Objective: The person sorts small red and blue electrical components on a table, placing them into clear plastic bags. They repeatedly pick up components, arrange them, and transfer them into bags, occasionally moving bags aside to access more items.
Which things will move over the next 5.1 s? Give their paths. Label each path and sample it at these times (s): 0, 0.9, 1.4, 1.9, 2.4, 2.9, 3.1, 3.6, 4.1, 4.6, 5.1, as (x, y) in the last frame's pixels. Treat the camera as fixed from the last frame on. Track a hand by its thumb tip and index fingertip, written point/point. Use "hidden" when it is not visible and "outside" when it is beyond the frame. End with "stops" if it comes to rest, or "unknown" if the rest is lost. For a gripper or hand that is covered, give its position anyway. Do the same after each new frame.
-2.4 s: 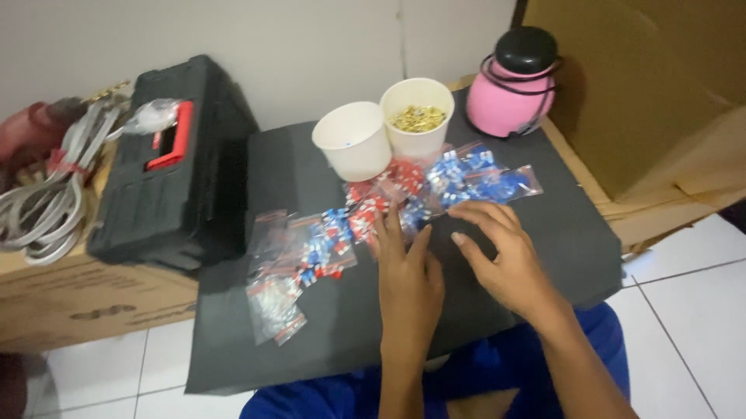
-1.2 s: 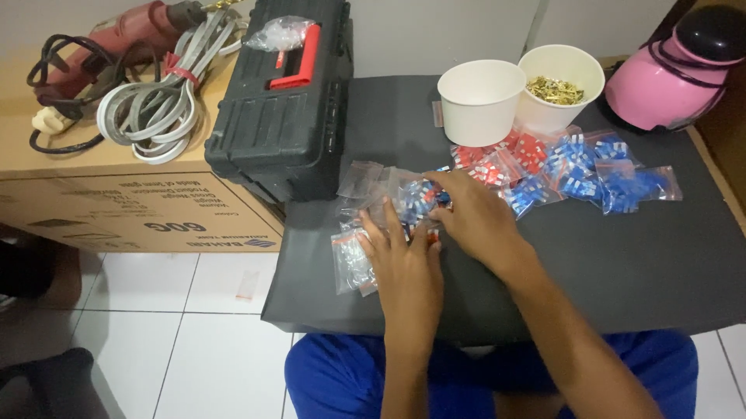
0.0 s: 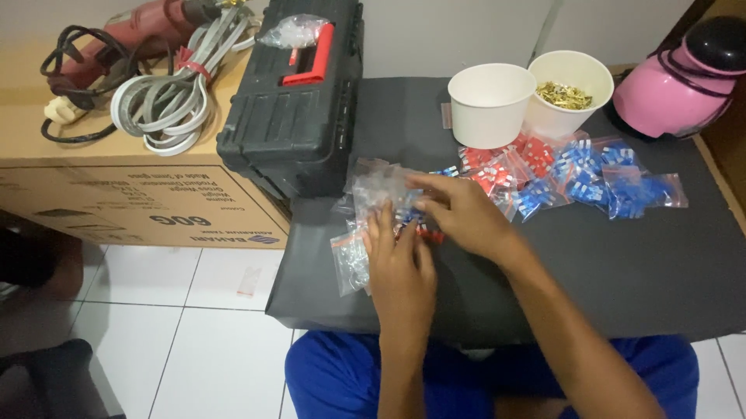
blue blade fuse: hidden hidden hidden (458, 204) (550, 243) (564, 240) (564, 241) (563, 237) (558, 239) stops
blue blade fuse: hidden hidden hidden hidden (573, 220) (582, 234) (579, 236) (576, 237) (572, 239) stops
empty clear zip bag: (362, 207) (359, 203) (373, 203) (373, 203) (373, 203) (373, 203) (373, 203) (373, 203) (373, 203) (349, 209) (337, 212)
left hand: (421, 244)/(418, 224) (419, 237)/(414, 222) (448, 225)/(446, 210) (467, 230)/(474, 212) (553, 247)/(558, 223) (572, 250)/(562, 230) (559, 247)/(565, 232) (563, 243)/(562, 228) (517, 243)/(534, 219) (410, 231)/(419, 211) (408, 226)/(403, 213)
right hand: (421, 208)/(407, 182) (460, 217)/(455, 201) (456, 202)/(455, 193) (469, 193)/(462, 191) (586, 228)/(574, 219) (593, 243)/(584, 230) (591, 247)/(581, 235) (589, 247)/(579, 234) (557, 231)/(549, 214) (435, 219)/(427, 206) (430, 217)/(425, 204)

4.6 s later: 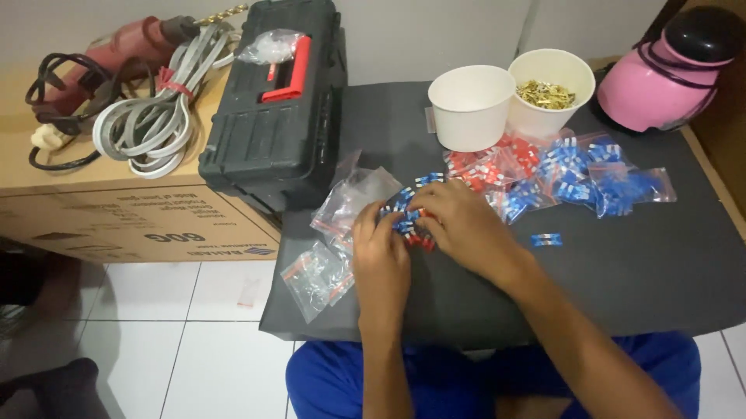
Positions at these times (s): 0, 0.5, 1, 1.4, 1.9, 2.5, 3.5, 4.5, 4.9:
blue blade fuse: hidden hidden (403, 216) (503, 237) (558, 241) (553, 239) (534, 238) stops
blue blade fuse: hidden hidden hidden (519, 219) (572, 248) (567, 250) hidden (548, 241) (548, 241)
left hand: (395, 235)/(403, 215) (393, 230)/(388, 216) (409, 223)/(402, 212) (495, 243)/(507, 231) (552, 255)/(568, 231) (546, 261)/(550, 238) (513, 244)/(502, 224) (388, 220)/(383, 202) (381, 216)/(377, 198)
right hand: (420, 222)/(412, 210) (416, 220)/(412, 207) (424, 214)/(419, 206) (530, 229)/(519, 222) (588, 258)/(575, 247) (587, 260)/(580, 245) (553, 238)/(551, 219) (409, 211)/(405, 203) (408, 207)/(402, 201)

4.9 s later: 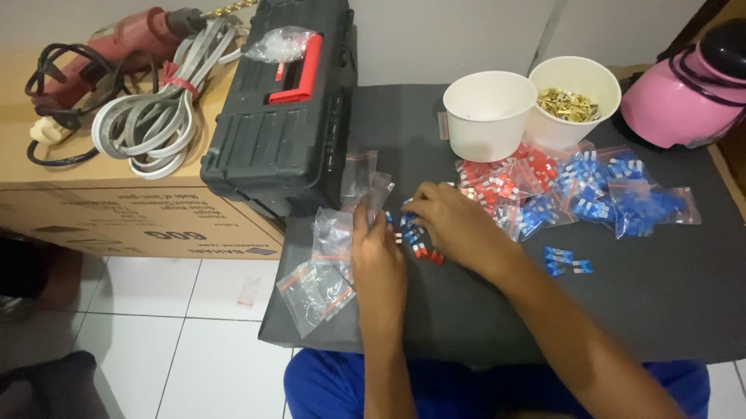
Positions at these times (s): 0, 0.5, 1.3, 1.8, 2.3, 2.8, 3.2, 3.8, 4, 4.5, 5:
blue blade fuse: hidden hidden hidden hidden (385, 236) (386, 237) hidden hidden hidden (555, 272) (552, 267)
blue blade fuse: hidden hidden hidden hidden (402, 227) (404, 224) (431, 208) (580, 234) (584, 242) (573, 275) (571, 269)
empty clear zip bag: (333, 233) (330, 238) (315, 246) (312, 243) stops
left hand: (389, 230)/(385, 210) (389, 230)/(388, 218) (390, 233)/(377, 220) (392, 237)/(386, 227) (399, 237)/(396, 229) (403, 232)/(403, 229) (409, 233)/(409, 231) (567, 257)/(571, 255) (566, 262)/(578, 263) (578, 291)/(585, 286) (582, 283)/(586, 270)
right hand: (417, 221)/(410, 214) (419, 222)/(418, 212) (418, 234)/(412, 219) (417, 231)/(412, 219) (418, 229)/(413, 220) (419, 228)/(415, 219) (434, 221)/(433, 211) (598, 252)/(602, 236) (603, 254)/(598, 236) (590, 297)/(592, 272) (589, 291)/(594, 266)

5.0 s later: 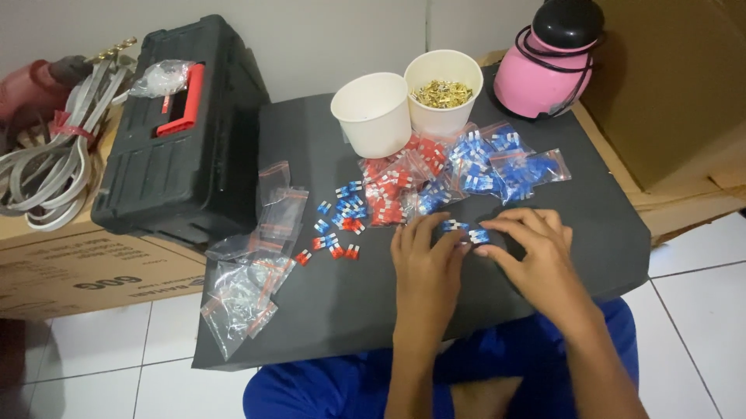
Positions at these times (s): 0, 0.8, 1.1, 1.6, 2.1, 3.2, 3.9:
blue blade fuse: hidden hidden hidden hidden (307, 240) (453, 220) (452, 217)
blue blade fuse: hidden hidden (321, 226) (321, 223) (317, 212) (488, 209) (484, 207)
left hand: (465, 247)/(466, 235) (328, 245)/(320, 234) (324, 246)/(308, 237) (314, 248)/(302, 238) (313, 247)/(306, 237) (456, 231)/(454, 214) (455, 223)/(450, 211)
right hand: (481, 253)/(481, 230) (356, 236)/(344, 220) (320, 233)/(310, 227) (317, 230)/(307, 219) (314, 222)/(310, 220) (489, 220)/(491, 204) (492, 218)/(488, 194)

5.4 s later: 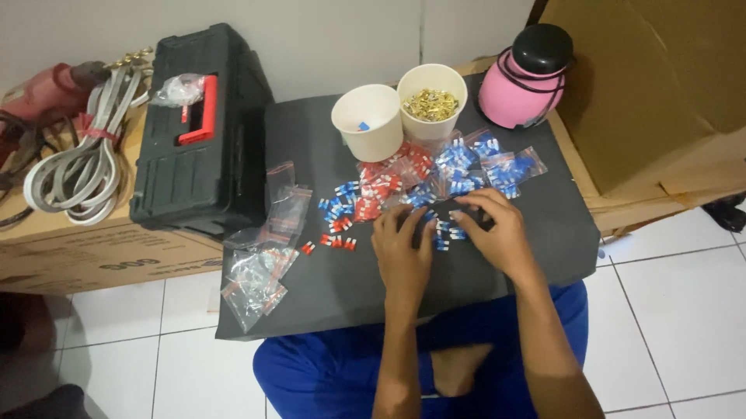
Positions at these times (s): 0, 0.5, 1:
left hand: (436, 222)/(428, 211) (336, 215)/(330, 205) (312, 211)/(298, 200)
right hand: (457, 215)/(456, 201) (352, 202)/(345, 190) (329, 212)/(325, 202)

